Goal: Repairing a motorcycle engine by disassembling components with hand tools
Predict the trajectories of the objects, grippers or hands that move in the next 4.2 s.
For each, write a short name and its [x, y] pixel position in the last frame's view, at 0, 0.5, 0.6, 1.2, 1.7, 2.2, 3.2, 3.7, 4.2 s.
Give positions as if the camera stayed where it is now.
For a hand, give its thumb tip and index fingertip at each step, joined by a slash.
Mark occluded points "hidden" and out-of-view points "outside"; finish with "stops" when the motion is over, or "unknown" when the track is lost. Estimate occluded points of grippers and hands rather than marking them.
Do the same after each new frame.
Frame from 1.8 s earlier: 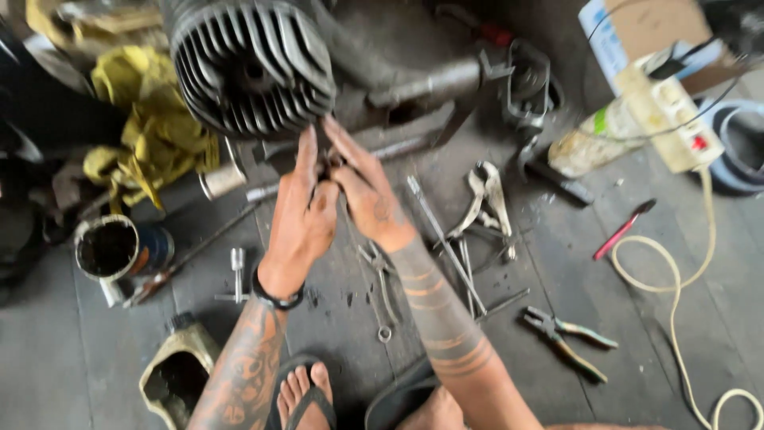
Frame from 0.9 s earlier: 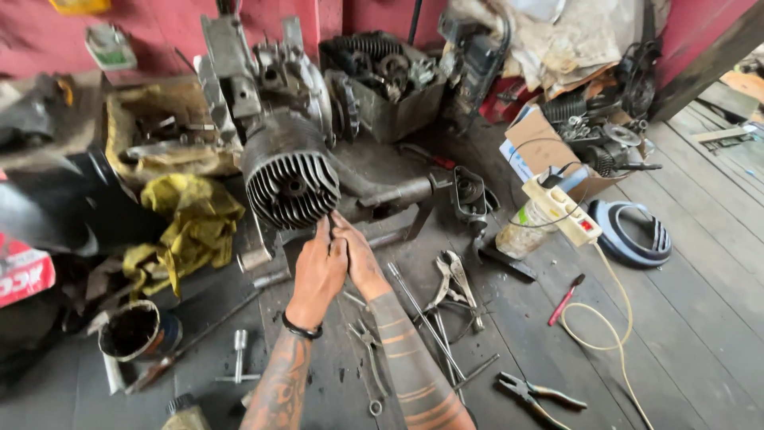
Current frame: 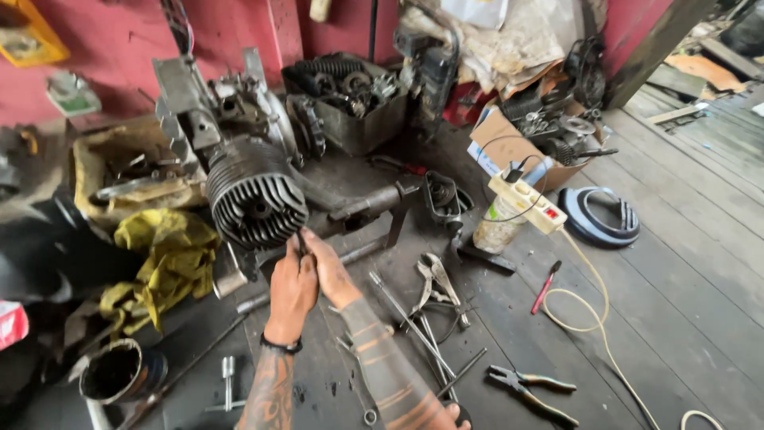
cut-open plastic oil bottle: outside outside outside outside outside outside outside outside [199, 419]
small dark metal bolt: [301, 244] [310, 249] [297, 272] [219, 414] hidden hidden hidden hidden [343, 271]
left hand: [306, 259]/[304, 241] [320, 265]/[305, 247] [300, 294]/[289, 256] outside outside outside outside [418, 400]/[428, 416] [222, 277]/[175, 247]
right hand: [303, 231]/[294, 227] [313, 238]/[302, 233] [314, 234]/[309, 225] [213, 429]/[204, 425] outside outside outside outside [322, 277]/[323, 270]

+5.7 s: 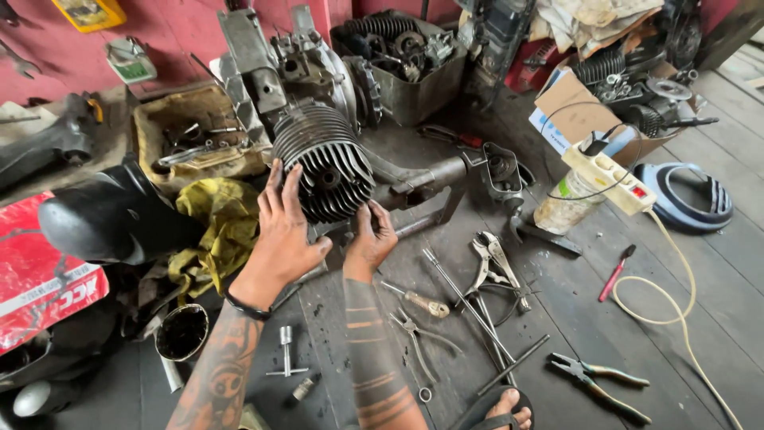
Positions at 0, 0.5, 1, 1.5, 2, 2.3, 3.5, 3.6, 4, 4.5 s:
small dark metal bolt: [374, 222] [367, 224] [365, 222] [363, 222] [360, 222] [358, 222] [368, 223] stops
left hand: [325, 243]/[299, 162] [323, 242]/[297, 164] [321, 243]/[294, 163] [322, 242]/[294, 165] [319, 241]/[289, 166] [317, 243]/[287, 166] [340, 237]/[289, 174] stops
right hand: [360, 206]/[363, 201] [357, 208]/[360, 203] [353, 207]/[355, 206] [353, 207]/[354, 212] [352, 209]/[351, 215] [347, 209]/[351, 209] [359, 209]/[365, 206] stops

